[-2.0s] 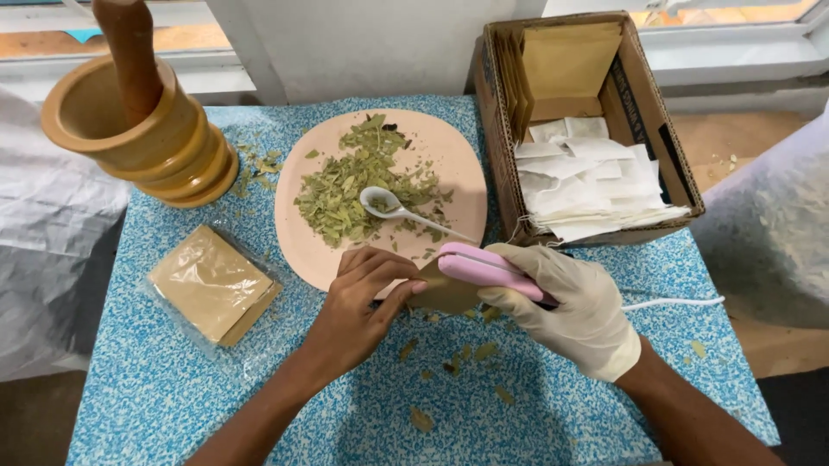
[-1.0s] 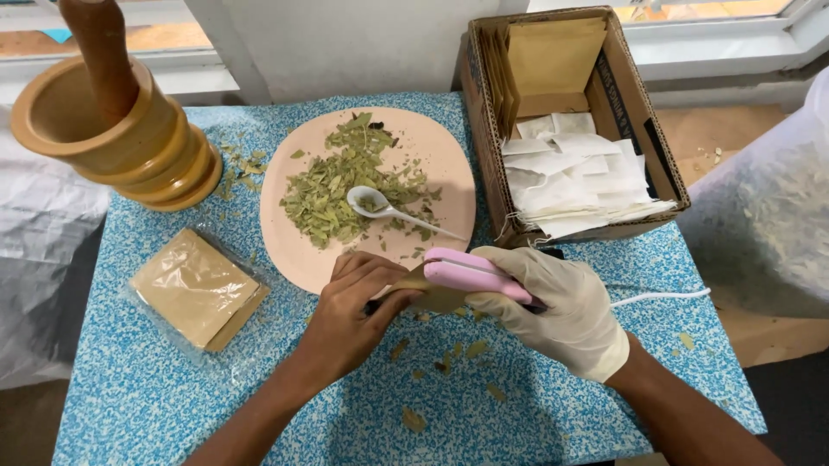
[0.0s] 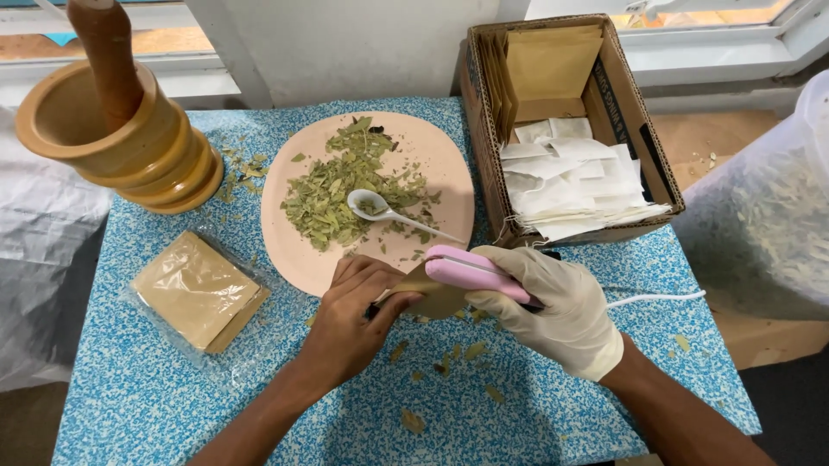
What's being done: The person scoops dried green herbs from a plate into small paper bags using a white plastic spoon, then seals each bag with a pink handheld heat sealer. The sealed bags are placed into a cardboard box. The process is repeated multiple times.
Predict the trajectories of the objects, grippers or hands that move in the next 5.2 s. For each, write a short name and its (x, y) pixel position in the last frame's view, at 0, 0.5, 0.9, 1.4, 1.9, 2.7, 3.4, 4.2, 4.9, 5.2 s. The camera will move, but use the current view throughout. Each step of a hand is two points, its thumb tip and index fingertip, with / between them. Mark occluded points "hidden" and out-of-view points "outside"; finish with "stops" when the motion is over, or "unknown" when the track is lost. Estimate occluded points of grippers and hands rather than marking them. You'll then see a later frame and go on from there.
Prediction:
pink handheld heat sealer: (484, 276) (497, 265) (502, 260) (500, 263) (500, 263) (486, 276) (488, 276) (471, 297) stops
brown paper pouch: (433, 294) (435, 281) (438, 276) (434, 278) (435, 279) (430, 286) (430, 287) (424, 312) stops
left hand: (412, 299)/(408, 283) (411, 296)/(407, 281) (406, 290)/(407, 279) (415, 299)/(417, 283) (414, 294)/(410, 277) (407, 289)/(407, 271) (408, 288)/(411, 269) (416, 303)/(422, 283) (420, 304)/(424, 294) (427, 302)/(423, 298)
right hand: (479, 298)/(472, 255) (484, 287)/(488, 241) (490, 276)/(498, 236) (486, 278)/(494, 240) (486, 278)/(495, 240) (475, 298)/(476, 253) (476, 300)/(476, 253) (455, 319)/(462, 269) (466, 316)/(462, 271) (459, 313)/(456, 270)

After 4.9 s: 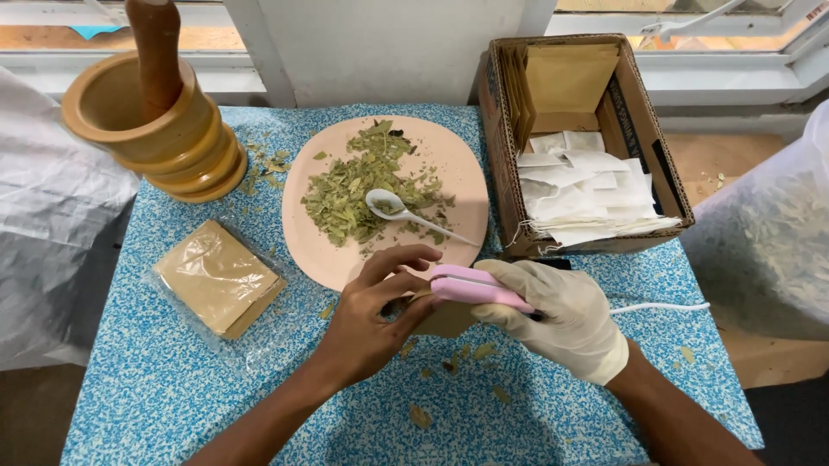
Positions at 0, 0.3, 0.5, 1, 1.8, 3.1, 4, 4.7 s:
pink handheld heat sealer: (490, 293) (488, 294) (487, 293) (486, 290) (657, 321) (661, 314) stops
brown paper pouch: (443, 315) (442, 314) (443, 312) (439, 308) (423, 277) (527, 144) (589, 75) (571, 87)
left hand: (437, 300)/(440, 291) (443, 298)/(438, 295) (443, 297)/(438, 294) (434, 295)/(437, 287) (406, 265)/(411, 255) (517, 146)/(510, 133) (584, 47)/(571, 51) (539, 62)/(548, 65)
right hand: (481, 313)/(477, 271) (476, 309)/(474, 268) (473, 306)/(475, 266) (481, 306)/(475, 262) (623, 327)/(621, 271) (551, 142)/(538, 128) (619, 56)/(609, 55) (596, 74)/(579, 73)

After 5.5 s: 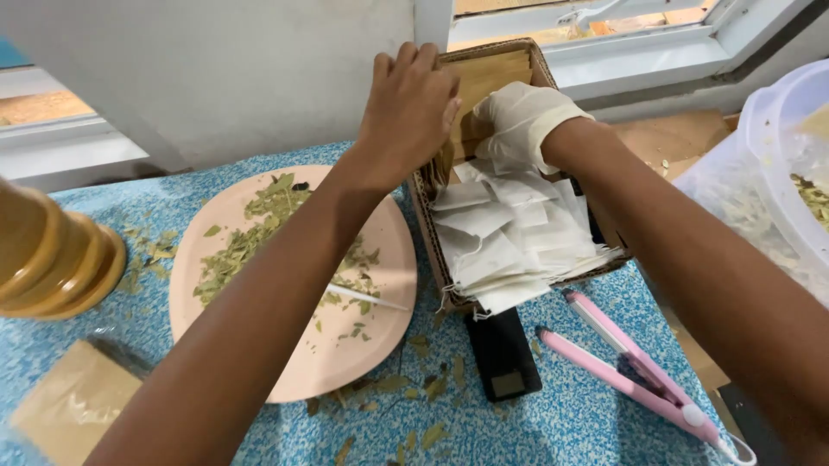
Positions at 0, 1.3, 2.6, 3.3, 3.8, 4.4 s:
small white tea bag: hidden hidden (485, 197) (363, 345) (355, 380) (344, 391)
left hand: (456, 102)/(447, 98) (340, 287)/(344, 279) (458, 203)/(460, 202) (334, 323)/(334, 313) (328, 366)/(333, 361) (340, 378)/(347, 357)
right hand: (487, 158)/(480, 152) (418, 204)/(413, 197) (500, 213)/(470, 165) (358, 334)/(351, 322) (355, 366)/(352, 340) (369, 424)/(351, 349)

